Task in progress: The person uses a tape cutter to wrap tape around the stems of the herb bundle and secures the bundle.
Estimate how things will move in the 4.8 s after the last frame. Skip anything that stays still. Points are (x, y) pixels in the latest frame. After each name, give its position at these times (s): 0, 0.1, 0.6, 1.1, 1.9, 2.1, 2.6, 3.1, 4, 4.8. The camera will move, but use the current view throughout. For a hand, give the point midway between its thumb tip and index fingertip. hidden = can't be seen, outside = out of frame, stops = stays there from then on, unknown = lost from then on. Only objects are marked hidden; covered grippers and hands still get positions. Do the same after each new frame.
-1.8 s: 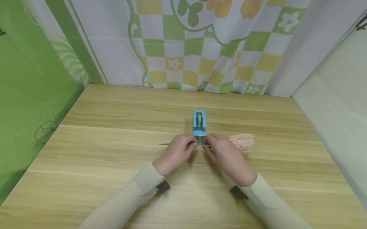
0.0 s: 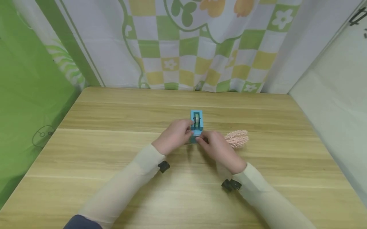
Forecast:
pink flowering herb bundle: (234, 139) (234, 139) (234, 137) (234, 136) (234, 136) (234, 136) (241, 138) (247, 145) (246, 148) (243, 149)
left hand: (197, 128) (197, 128) (197, 127) (197, 127) (197, 127) (194, 130) (197, 146) stops

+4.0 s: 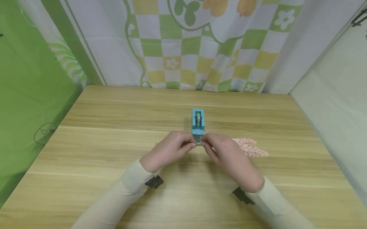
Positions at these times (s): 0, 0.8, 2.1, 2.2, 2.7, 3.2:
pink flowering herb bundle: (247, 147) (244, 148) (249, 157) (249, 156) (247, 153) (246, 151)
right hand: (205, 142) (202, 146) (203, 150) (203, 151) (203, 151) (208, 155)

